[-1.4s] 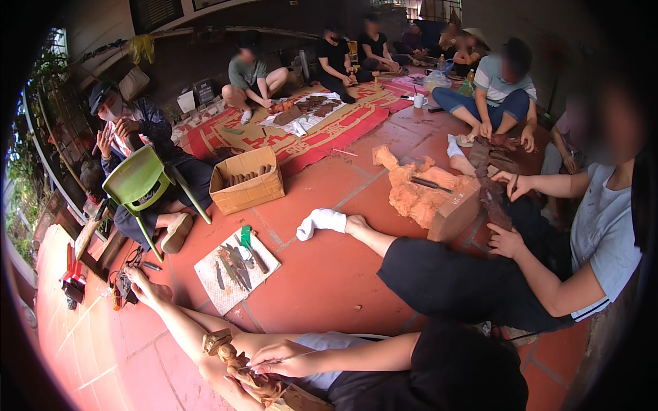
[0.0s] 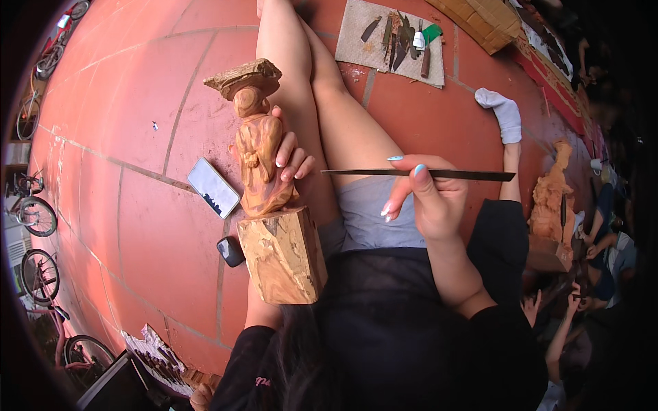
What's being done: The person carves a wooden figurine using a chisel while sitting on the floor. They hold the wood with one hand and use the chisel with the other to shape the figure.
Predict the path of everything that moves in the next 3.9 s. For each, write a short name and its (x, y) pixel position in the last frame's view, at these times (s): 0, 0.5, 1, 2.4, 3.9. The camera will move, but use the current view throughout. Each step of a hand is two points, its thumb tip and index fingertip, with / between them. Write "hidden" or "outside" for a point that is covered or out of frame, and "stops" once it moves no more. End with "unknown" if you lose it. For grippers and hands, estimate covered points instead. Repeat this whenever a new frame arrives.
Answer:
carved wooden figurine: (269, 190) (287, 191) (313, 188) stops
long flat metal chisel: (419, 174) (404, 193) (413, 220) (415, 245) (409, 247)
left hand: (226, 148)/(277, 104) (236, 151)/(300, 110) (270, 143)/(317, 116) (276, 151)/(326, 120) (273, 152)/(324, 120)
right hand: (422, 172)/(394, 164) (369, 203)/(362, 188) (344, 210)/(350, 203) (352, 222)/(363, 222) (353, 222)/(360, 221)

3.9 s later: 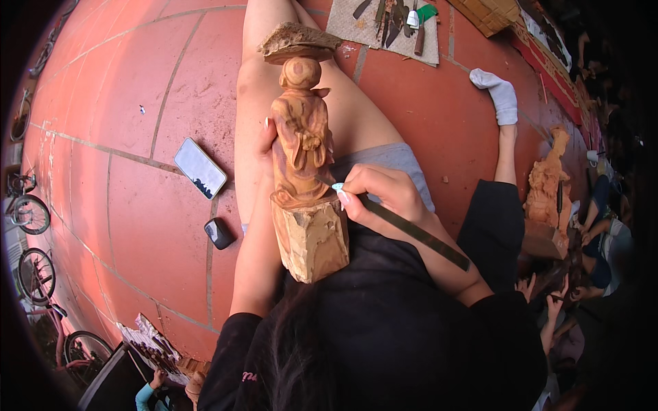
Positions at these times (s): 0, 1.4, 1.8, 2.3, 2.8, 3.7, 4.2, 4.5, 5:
carved wooden figurine: (304, 164) (334, 162) (341, 162) (343, 162) (350, 163) (350, 163) (347, 162) stops
long flat metal chisel: (403, 224) (424, 198) (421, 169) (423, 157) (417, 158) (413, 163) (411, 165) (414, 171) (407, 185)
left hand: (259, 125)/(314, 93) (316, 103)/(340, 102) (323, 101)/(351, 111) (327, 105)/(349, 108) (338, 103)/(352, 107) (338, 104)/(350, 107) (334, 104)/(349, 109) stops
right hand: (343, 196)/(351, 195) (363, 164)/(367, 166) (367, 144)/(367, 135) (363, 134)/(369, 124) (370, 133)/(376, 126) (373, 140)/(376, 135) (369, 140)/(373, 132) (370, 148)/(374, 140) (368, 156)/(372, 147)

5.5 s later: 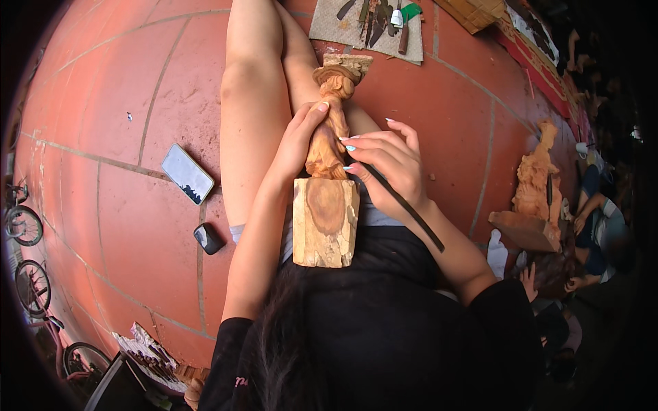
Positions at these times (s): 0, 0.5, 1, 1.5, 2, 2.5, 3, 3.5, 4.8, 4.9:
carved wooden figurine: (327, 163) (324, 162) (324, 161) (321, 161) (320, 161) (318, 161) (316, 158) (316, 160) (306, 160) (306, 160)
long flat metal chisel: (395, 194) (393, 202) (393, 194) (382, 202) (397, 197) (401, 194) (391, 204) (390, 198) (383, 218) (378, 220)
left hand: (318, 103)/(334, 111) (321, 103)/(335, 109) (323, 102)/(333, 107) (320, 101)/(332, 108) (314, 101)/(331, 106) (309, 102)/(326, 102) (306, 102)/(324, 102) (307, 102)/(324, 102) (277, 106)/(298, 99) (277, 107)/(298, 99)
right hand: (349, 168)/(354, 156) (353, 173)/(356, 162) (347, 163)/(353, 155) (345, 171)/(349, 160) (350, 176)/(354, 165) (350, 174)/(352, 165) (344, 175)/(347, 165) (343, 176)/(347, 164) (337, 178)/(341, 167) (337, 181)/(341, 169)

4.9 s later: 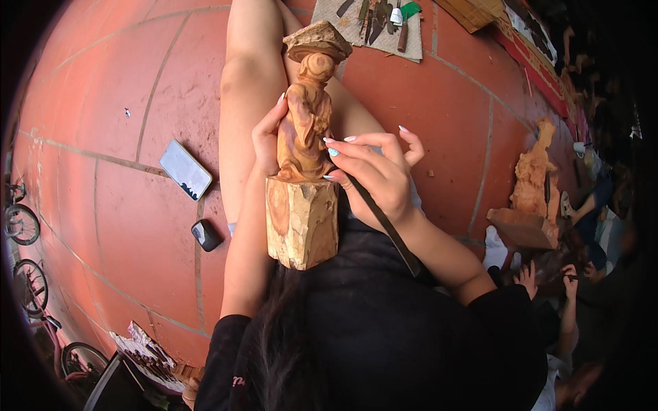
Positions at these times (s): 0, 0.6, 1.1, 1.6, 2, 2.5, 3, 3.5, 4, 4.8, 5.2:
carved wooden figurine: (304, 154) (304, 154) (305, 154) (305, 154) (312, 155) (313, 154) (316, 153) stops
long flat metal chisel: (376, 213) (382, 226) (381, 215) (393, 209) (393, 201) (396, 198) (405, 189) (403, 184) (408, 173) (401, 163) (401, 160)
left hand: (276, 101)/(297, 93) (276, 101)/(296, 91) (278, 101)/(298, 91) (279, 101)/(300, 90) (295, 97)/(315, 91) (299, 96)/(318, 94) (292, 94)/(317, 93) (300, 95)/(324, 94) (304, 93)/(327, 99) (312, 94)/(329, 100) (316, 96)/(329, 100)
right hand: (335, 173)/(339, 161) (334, 188)/(337, 174) (336, 179)/(338, 167) (339, 181)/(342, 167) (343, 173)/(346, 161) (346, 171)/(348, 159) (348, 168)/(351, 158) (352, 165)/(353, 155) (357, 159)/(359, 149) (356, 138)/(356, 126) (354, 136)/(352, 123)

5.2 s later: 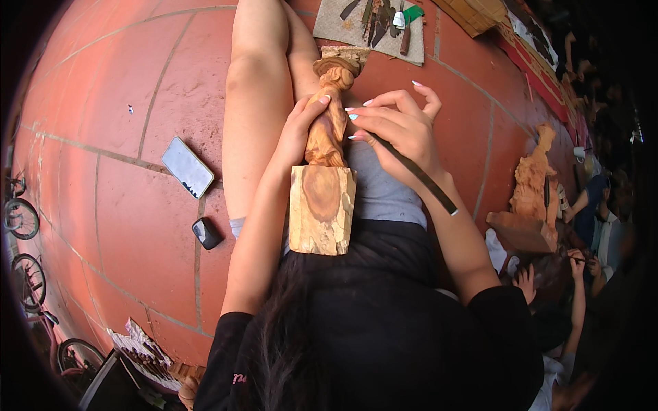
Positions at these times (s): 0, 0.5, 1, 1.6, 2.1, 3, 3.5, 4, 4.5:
long flat metal chisel: (405, 161) (401, 165) (406, 152) (409, 149) (408, 157) (410, 165) (412, 164) (412, 165) (408, 187)
right hand: (359, 137)/(358, 124) (358, 140)/(358, 127) (360, 131)/(359, 118) (359, 133)/(360, 122) (364, 141)/(361, 129) (366, 148)/(363, 132) (366, 148)/(367, 137) (364, 146)/(368, 134) (362, 160)/(362, 149)

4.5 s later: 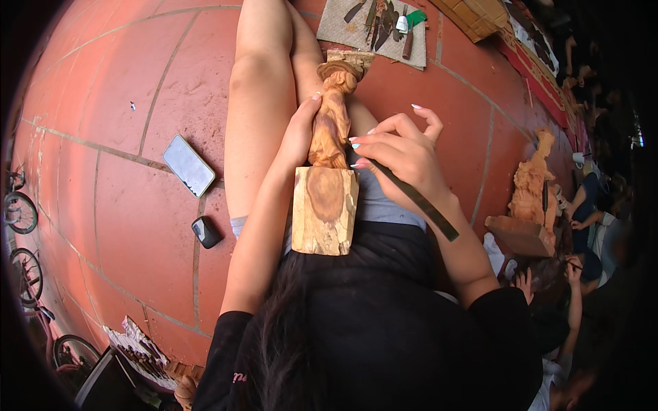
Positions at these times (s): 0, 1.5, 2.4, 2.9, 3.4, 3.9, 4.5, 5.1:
long flat metal chisel: (406, 188) (429, 114) (434, 137) (431, 114) (438, 113) (431, 122) (434, 131) (445, 142)
left hand: (315, 93)/(338, 103) (332, 139)/(324, 90) (331, 137)/(319, 88) (330, 140)/(321, 89) (330, 142)/(321, 88) (322, 146)/(325, 89) (319, 146)/(324, 91) (318, 140)/(320, 88)
right hand: (361, 161)/(362, 150) (358, 99)/(359, 88) (357, 120)/(354, 106) (353, 107)/(354, 95) (359, 106)/(355, 99) (357, 116)/(349, 104) (357, 125)/(350, 108) (364, 126)/(366, 109)

